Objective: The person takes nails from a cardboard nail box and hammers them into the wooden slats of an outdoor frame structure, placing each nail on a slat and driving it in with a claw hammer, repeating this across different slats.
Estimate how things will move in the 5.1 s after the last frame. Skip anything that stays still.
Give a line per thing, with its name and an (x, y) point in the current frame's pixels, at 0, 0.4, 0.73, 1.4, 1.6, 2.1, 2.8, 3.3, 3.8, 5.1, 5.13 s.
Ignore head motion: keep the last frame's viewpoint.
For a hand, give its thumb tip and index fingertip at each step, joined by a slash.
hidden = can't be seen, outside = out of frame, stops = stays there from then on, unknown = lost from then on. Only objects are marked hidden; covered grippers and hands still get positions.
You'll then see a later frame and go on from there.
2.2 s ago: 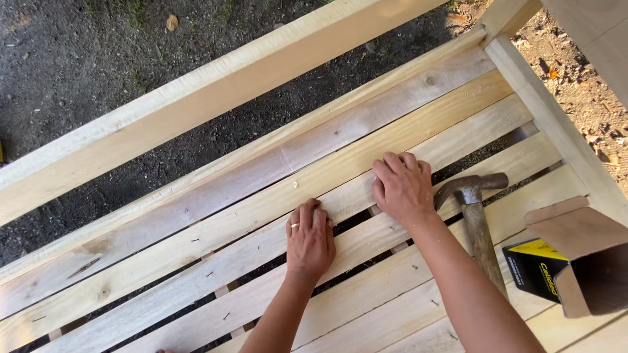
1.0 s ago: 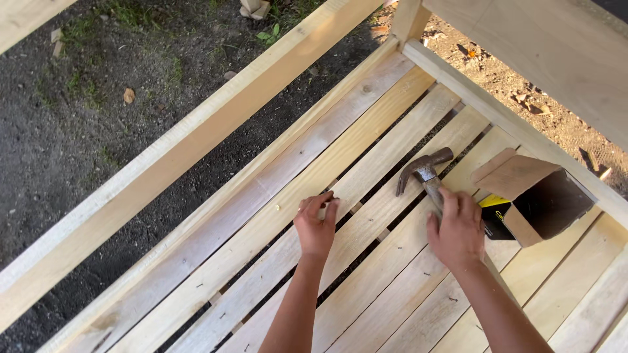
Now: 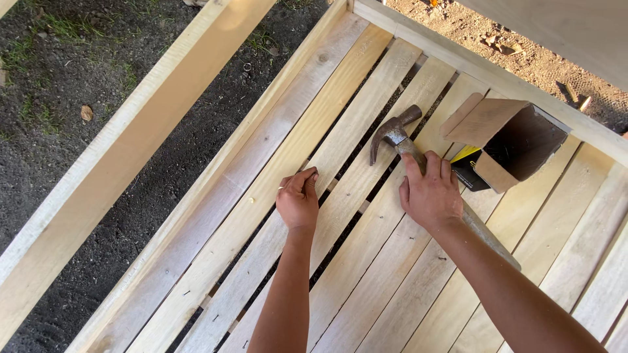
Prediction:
claw hammer with wooden handle: (437, 181) (437, 181) (424, 172) (385, 210) (382, 205) (378, 214) (425, 172) (430, 174) (428, 174) (375, 169) (375, 169)
left hand: (315, 174)/(314, 172) (318, 175)/(318, 174) (317, 173)/(313, 157) (318, 172)/(305, 152) (317, 170)/(304, 151) (301, 182)/(288, 155) (323, 161)/(315, 141) (495, 152)/(498, 149) (527, 141)/(526, 131) (277, 161)/(280, 157) (278, 162)/(281, 158)
right hand: (407, 183)/(407, 155) (409, 181)/(419, 151) (407, 171)/(425, 160) (364, 193)/(381, 198) (363, 193)/(376, 200) (355, 195)/(370, 202) (403, 163)/(420, 170) (403, 165)/(419, 173) (402, 164)/(418, 171) (356, 143)/(368, 154) (354, 144)/(367, 155)

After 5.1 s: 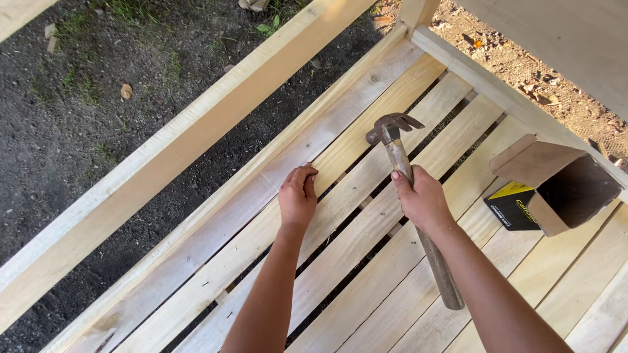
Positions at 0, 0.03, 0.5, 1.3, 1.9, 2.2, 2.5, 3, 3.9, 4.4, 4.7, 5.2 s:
claw hammer with wooden handle: (416, 201) (415, 201) (407, 204) (408, 210) (399, 204) (401, 204) (402, 209) stops
yellowish wooden slat: (314, 182) (314, 183) (323, 179) (322, 175) (320, 177) (326, 176) stops
small steel nail: hidden hidden hidden hidden hidden hidden (313, 168) (312, 165) (326, 165) (330, 165) stops
left hand: (309, 175)/(313, 172) (311, 176)/(314, 173) (316, 173)/(321, 169) (311, 175)/(318, 170) (316, 167)/(315, 165) (314, 165)/(314, 163) (317, 168)/(305, 165) (309, 168)/(309, 164) (324, 165)/(323, 165) (328, 166)/(326, 167) stops
right hand: (393, 171)/(402, 184) (391, 172)/(401, 184) (382, 179)/(395, 187) (383, 183)/(397, 194) (376, 179)/(390, 189) (378, 176)/(393, 190) (379, 184)/(394, 193) stops

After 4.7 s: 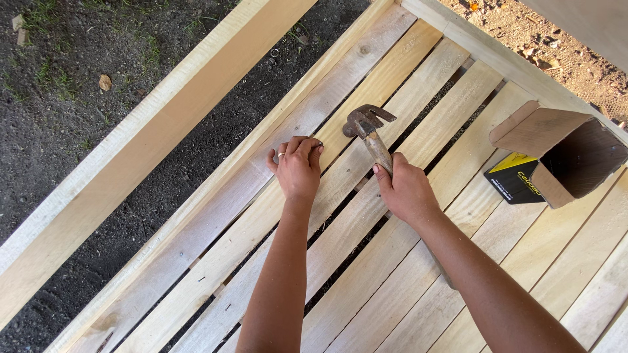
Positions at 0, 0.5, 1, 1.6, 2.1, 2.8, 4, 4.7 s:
claw hammer with wooden handle: (398, 188) (401, 189) (394, 193) (396, 186) (379, 195) outside (535, 234) (544, 244)
yellow and black cardboard nail box: (551, 157) (551, 157) (551, 157) (551, 157) (551, 157) (551, 157) (427, 169) (503, 195)
left hand: (320, 145)/(318, 146) (323, 148)/(321, 149) (322, 147)/(321, 148) (322, 152)/(320, 149) (288, 159)/(286, 139) (488, 151)/(518, 151) (446, 182)/(445, 166) (499, 198)/(504, 200)
right hand: (376, 166)/(389, 177) (374, 164)/(388, 173) (368, 166)/(381, 180) (369, 158)/(381, 169) (351, 177)/(367, 184) outside (522, 224)/(528, 226) (529, 235)/(539, 235)

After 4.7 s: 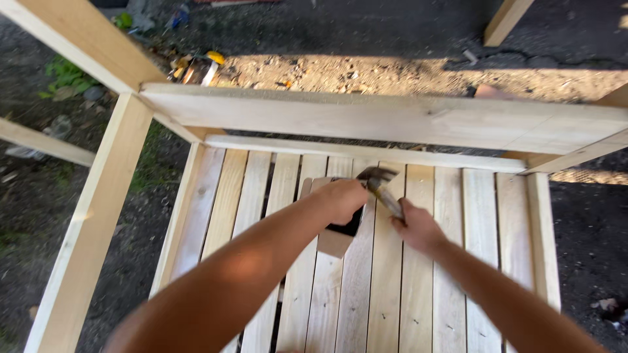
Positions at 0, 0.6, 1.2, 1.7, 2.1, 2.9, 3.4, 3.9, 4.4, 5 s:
claw hammer with wooden handle: (404, 218) (420, 256) (553, 329) (487, 302) (485, 305) (506, 308) (497, 299) (497, 304) (480, 299) (478, 302)
yellow and black cardboard nail box: (338, 216) (323, 246) stops
whitish wooden slat with grey grain: (448, 230) (448, 230) (448, 230) (448, 230) (438, 293) (444, 294) (455, 297) (465, 300) (471, 289) (471, 289)
small steel nail: hidden (442, 202) (491, 184) hidden hidden hidden hidden hidden (460, 194) (456, 200)
left hand: (347, 213)/(352, 212) (449, 204)/(437, 203) (491, 184)/(483, 188) (484, 221)/(485, 219) (445, 231)/(452, 220) (440, 236)/(446, 232) (452, 244)/(464, 235) (455, 241)/(464, 228) (457, 196)/(456, 193) (455, 198)/(453, 197)
right hand: (391, 218)/(399, 213) (396, 245)/(396, 242) (537, 284)/(540, 300) (480, 270)/(493, 283) (483, 270)/(486, 285) (503, 271)/(502, 285) (491, 263)/(496, 280) (492, 270)/(497, 284) (477, 266)/(484, 278) (475, 269)/(483, 280)

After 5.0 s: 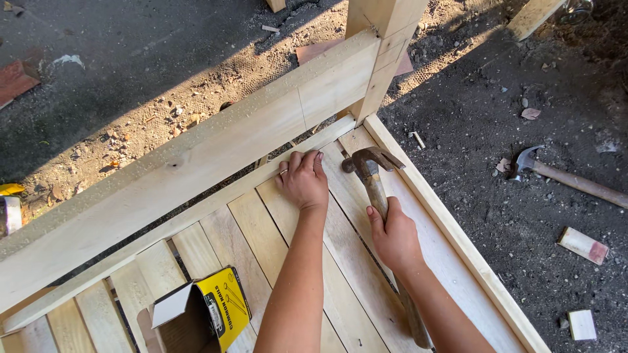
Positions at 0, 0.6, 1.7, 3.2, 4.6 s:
claw hammer with wooden handle: (390, 233) (390, 233) (388, 224) (389, 215) (428, 151)
yellow and black cardboard nail box: (198, 314) (198, 314) (198, 314) (172, 311) (355, 163)
left hand: (318, 154)/(317, 154) (321, 155)/(319, 155) (326, 157)/(322, 153) (235, 255)/(216, 253) (401, 140)/(396, 139)
right hand: (369, 207)/(383, 209) (369, 207)/(383, 212) (365, 200)/(380, 202) (366, 179)/(373, 193) (419, 155)/(429, 155)

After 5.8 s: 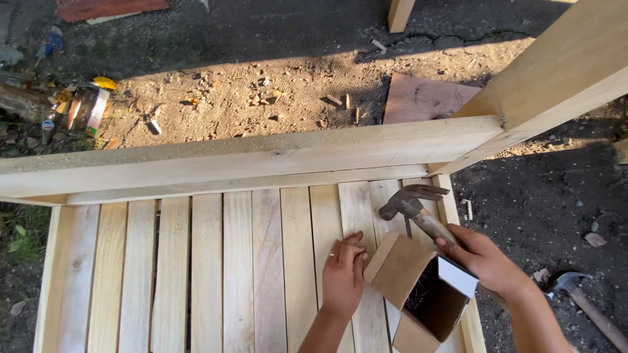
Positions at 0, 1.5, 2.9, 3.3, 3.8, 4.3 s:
claw hammer with wooden handle: (461, 250) (384, 295) (384, 295) (381, 286) (380, 274) (380, 271)
yellow and black cardboard nail box: (424, 292) (437, 282) (436, 285) (444, 277) (445, 265) (444, 264)
small steel nail: hidden (331, 199) (347, 197) (351, 199) (347, 193) (348, 192)
left hand: (361, 254)/(360, 250) (334, 203)/(327, 194) (346, 196)/(341, 194) (348, 198)/(345, 192) stops
right hand: (438, 240)/(436, 246) (364, 280)/(375, 269) (368, 279)/(385, 262) (370, 271)/(385, 258) (368, 260)/(383, 244) (368, 263)/(379, 250)

